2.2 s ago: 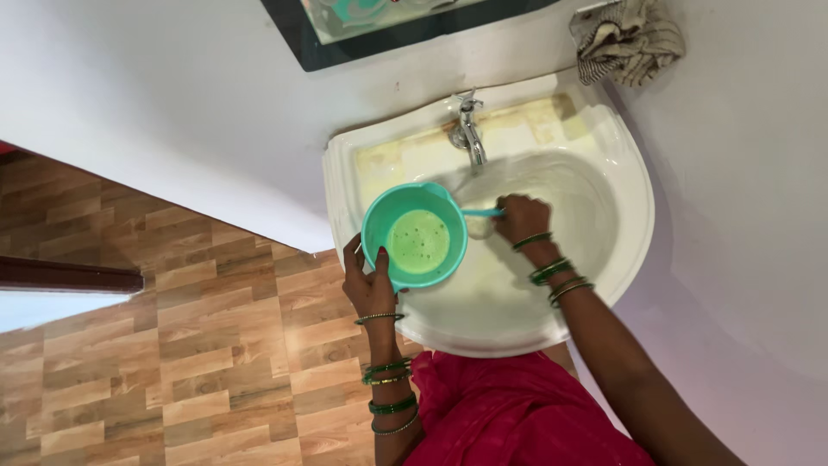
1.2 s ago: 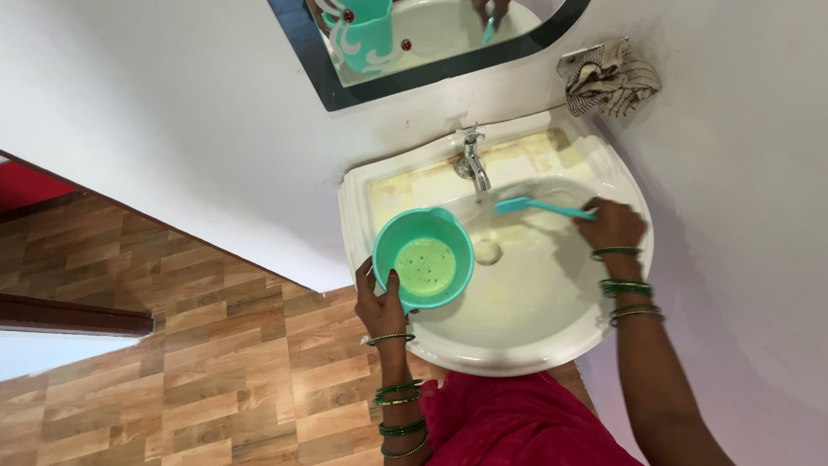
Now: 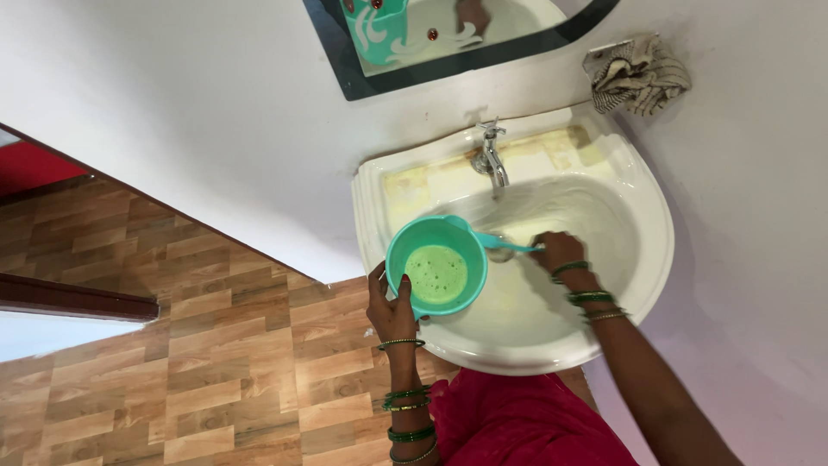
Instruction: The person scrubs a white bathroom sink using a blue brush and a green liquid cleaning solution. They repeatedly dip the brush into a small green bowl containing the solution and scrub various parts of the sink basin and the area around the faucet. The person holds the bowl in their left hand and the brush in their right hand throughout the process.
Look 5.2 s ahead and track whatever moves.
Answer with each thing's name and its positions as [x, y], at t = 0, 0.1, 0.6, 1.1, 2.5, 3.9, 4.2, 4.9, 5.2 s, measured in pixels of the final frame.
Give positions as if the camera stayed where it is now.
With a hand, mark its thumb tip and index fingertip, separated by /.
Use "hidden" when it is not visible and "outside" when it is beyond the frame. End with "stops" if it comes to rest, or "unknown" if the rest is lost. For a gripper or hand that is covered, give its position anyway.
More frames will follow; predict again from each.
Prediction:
green plastic mug: [436, 265] [437, 263] [443, 262] [441, 261] [446, 265] [454, 254] stops
blue scrub brush: [508, 246] [492, 257] [567, 228] [502, 255] [510, 248] [545, 235] [484, 299] [477, 304] [569, 232]
left hand: [406, 276]/[387, 260] [407, 277]/[388, 262] [413, 274]/[393, 256] [411, 274]/[392, 257] [415, 278]/[394, 262] [426, 265]/[405, 249] stops
right hand: [529, 255]/[535, 250] [503, 261]/[506, 256] [582, 237]/[586, 237] [521, 264]/[522, 258] [528, 261]/[531, 263] [553, 256]/[551, 245] [484, 304]/[484, 297] [495, 309]/[487, 295] [580, 263]/[578, 260]

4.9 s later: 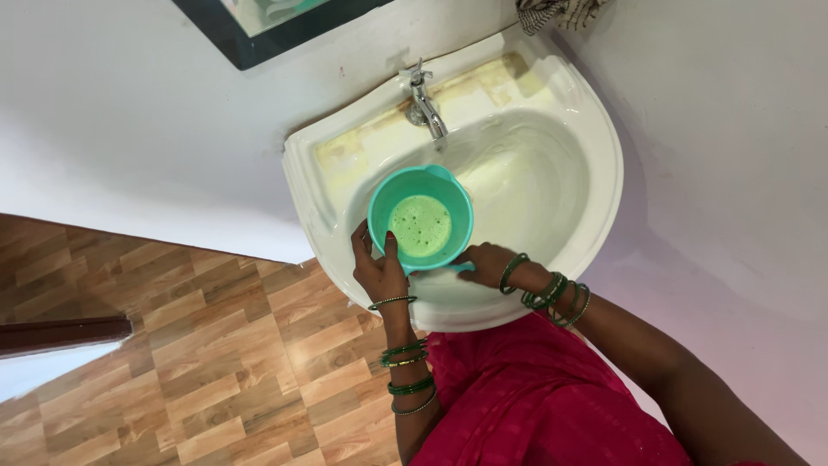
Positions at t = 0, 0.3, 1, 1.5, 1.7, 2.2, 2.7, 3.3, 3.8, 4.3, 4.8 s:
green plastic mug: [420, 217] [419, 221] [411, 217] [417, 226] [418, 231] [413, 231] [418, 238] [413, 238] [435, 234] stops
blue scrub brush: [452, 268] [534, 179] [525, 173] [476, 233] [522, 172] [476, 246] [480, 260] [481, 243] [464, 240] [456, 243] [458, 241]
left hand: [390, 235]/[367, 221] [389, 237]/[366, 221] [383, 238]/[360, 221] [388, 244]/[366, 229] [388, 248]/[365, 233] [384, 249]/[359, 234] [387, 258]/[365, 235] [382, 260]/[358, 231] [397, 252]/[381, 217] stops
right hand: [470, 270]/[461, 257] [548, 210]/[547, 207] [541, 188]/[543, 188] [477, 238]/[470, 229] [543, 189]/[530, 177] [502, 256]/[487, 248] [503, 266]/[490, 252] [510, 262]/[508, 243] [488, 253]/[477, 237] [487, 250]/[472, 236] [481, 252]/[475, 243]

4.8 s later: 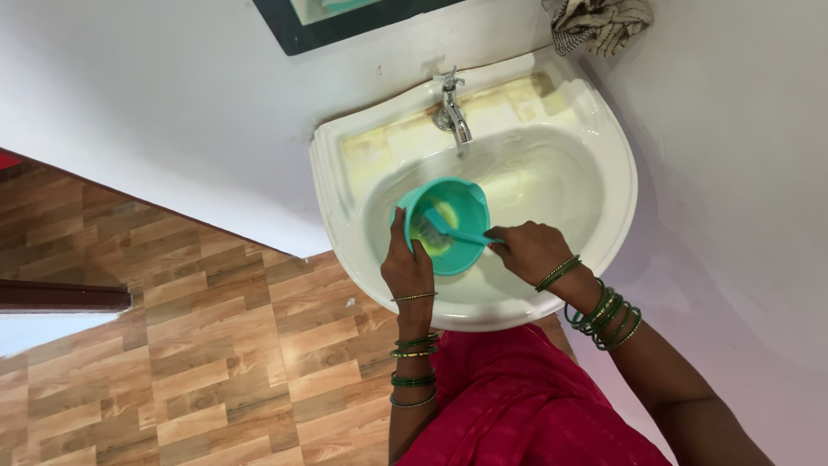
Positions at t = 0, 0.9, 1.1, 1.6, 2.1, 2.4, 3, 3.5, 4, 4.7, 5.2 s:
green plastic mug: [446, 227] [433, 218] [433, 216] [433, 217] [430, 217] [428, 217] [411, 210] [403, 212] [415, 225] [407, 245] [405, 250]
blue scrub brush: [471, 238] [481, 229] [486, 225] [481, 230] [482, 217] [482, 227] [592, 226] [525, 245] [532, 255] [527, 227] [468, 233]
left hand: [411, 241]/[396, 207] [398, 239]/[381, 207] [399, 238]/[382, 205] [397, 239]/[381, 206] [402, 241]/[382, 214] [400, 241]/[381, 215] [385, 241]/[358, 211] [376, 247]/[354, 219] [391, 263]/[367, 240] [388, 286]/[361, 274] [389, 290]/[367, 274]
right hand: [492, 250]/[487, 242] [517, 239]/[506, 234] [522, 236]/[508, 231] [516, 246]/[503, 228] [523, 243]/[507, 216] [519, 245]/[507, 222] [618, 236]/[614, 228] [543, 254]/[538, 242] [557, 259]/[545, 253] [559, 218]/[536, 217] [489, 238]/[470, 228]

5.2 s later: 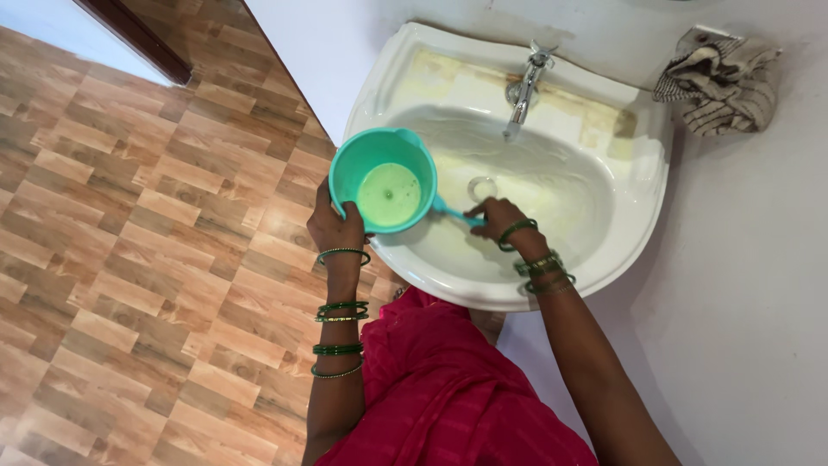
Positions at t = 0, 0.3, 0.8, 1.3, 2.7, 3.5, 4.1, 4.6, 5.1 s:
green plastic mug: [383, 180] [384, 190] [375, 192] [370, 192] [368, 183] [369, 184] [355, 177] [341, 178] [334, 188]
blue scrub brush: [459, 216] [482, 233] [437, 222] [435, 215] [479, 140] [475, 147] [434, 212] [433, 185] [412, 198]
left hand: [346, 201]/[338, 176] [338, 191]/[324, 169] [328, 199]/[310, 169] [327, 200]/[310, 167] [323, 195]/[306, 161] [324, 193]/[310, 156] [314, 193]/[297, 167] [298, 196]/[283, 173] [288, 202]/[272, 180]
right hand: [473, 233]/[465, 214] [500, 247]/[492, 230] [435, 229]/[435, 209] [437, 221]/[427, 200] [487, 179]/[485, 152] [485, 185]/[481, 156] [454, 222]/[445, 204] [425, 198]/[436, 181] [416, 211]/[412, 192]

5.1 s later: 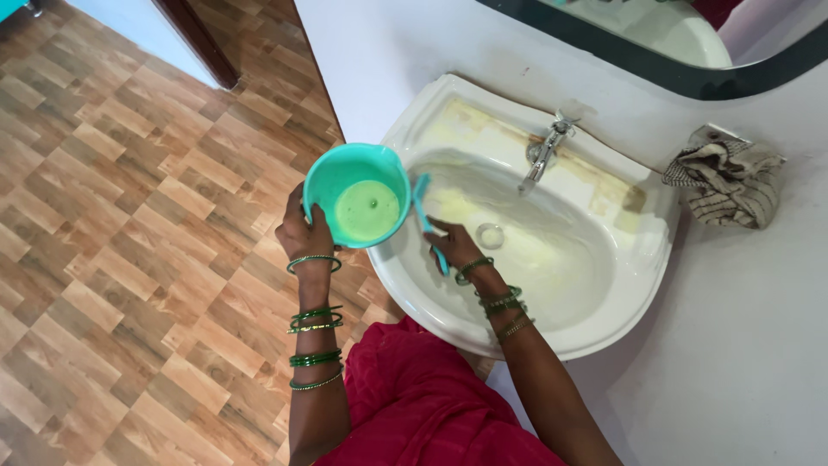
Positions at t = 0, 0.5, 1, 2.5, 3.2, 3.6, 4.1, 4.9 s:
green plastic mug: [357, 195] [352, 195] [352, 196] [365, 192] [362, 198] [381, 190] [380, 195] [389, 184]
blue scrub brush: [426, 224] [423, 228] [439, 174] [438, 265] [459, 290] [456, 236] [458, 290] [433, 261]
left hand: [313, 198]/[303, 175] [311, 202]/[303, 181] [311, 205]/[300, 183] [324, 204]/[316, 181] [320, 209]/[313, 187] [339, 196]/[329, 169] [338, 196]/[330, 167] [342, 186]/[341, 147]
right hand: [427, 237]/[427, 219] [424, 248]/[427, 217] [442, 210]/[446, 182] [444, 285]/[439, 255] [476, 307]/[457, 283] [457, 263]/[459, 235] [469, 310]/[452, 280] [440, 286]/[435, 250]

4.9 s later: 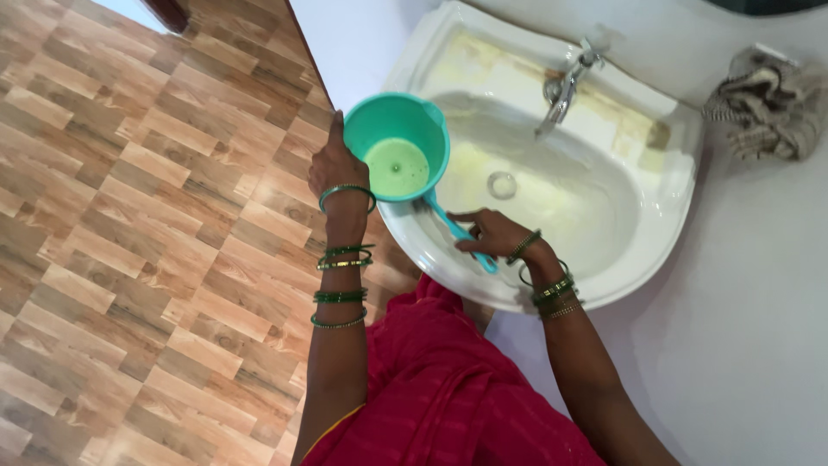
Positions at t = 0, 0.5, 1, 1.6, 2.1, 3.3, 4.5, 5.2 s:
green plastic mug: [396, 146] [402, 142] [406, 150] [408, 148] [415, 148] [402, 139] [401, 139] [448, 202]
blue scrub brush: [452, 224] [521, 261] [462, 216] [489, 218] [457, 206] [512, 246] [549, 246] [578, 248]
left hand: [345, 154]/[338, 111] [353, 145]/[352, 96] [361, 146]/[363, 100] [363, 143]/[365, 100] [366, 144]/[370, 99] [354, 137]/[356, 92] [354, 130]/[358, 88] [407, 183]/[417, 148]
right hand: [463, 250]/[451, 213] [555, 274]/[528, 256] [470, 237]/[468, 219] [497, 234]/[491, 218] [468, 223]/[464, 204] [538, 264]/[512, 241] [574, 254]/[572, 243] [612, 262]/[601, 251]

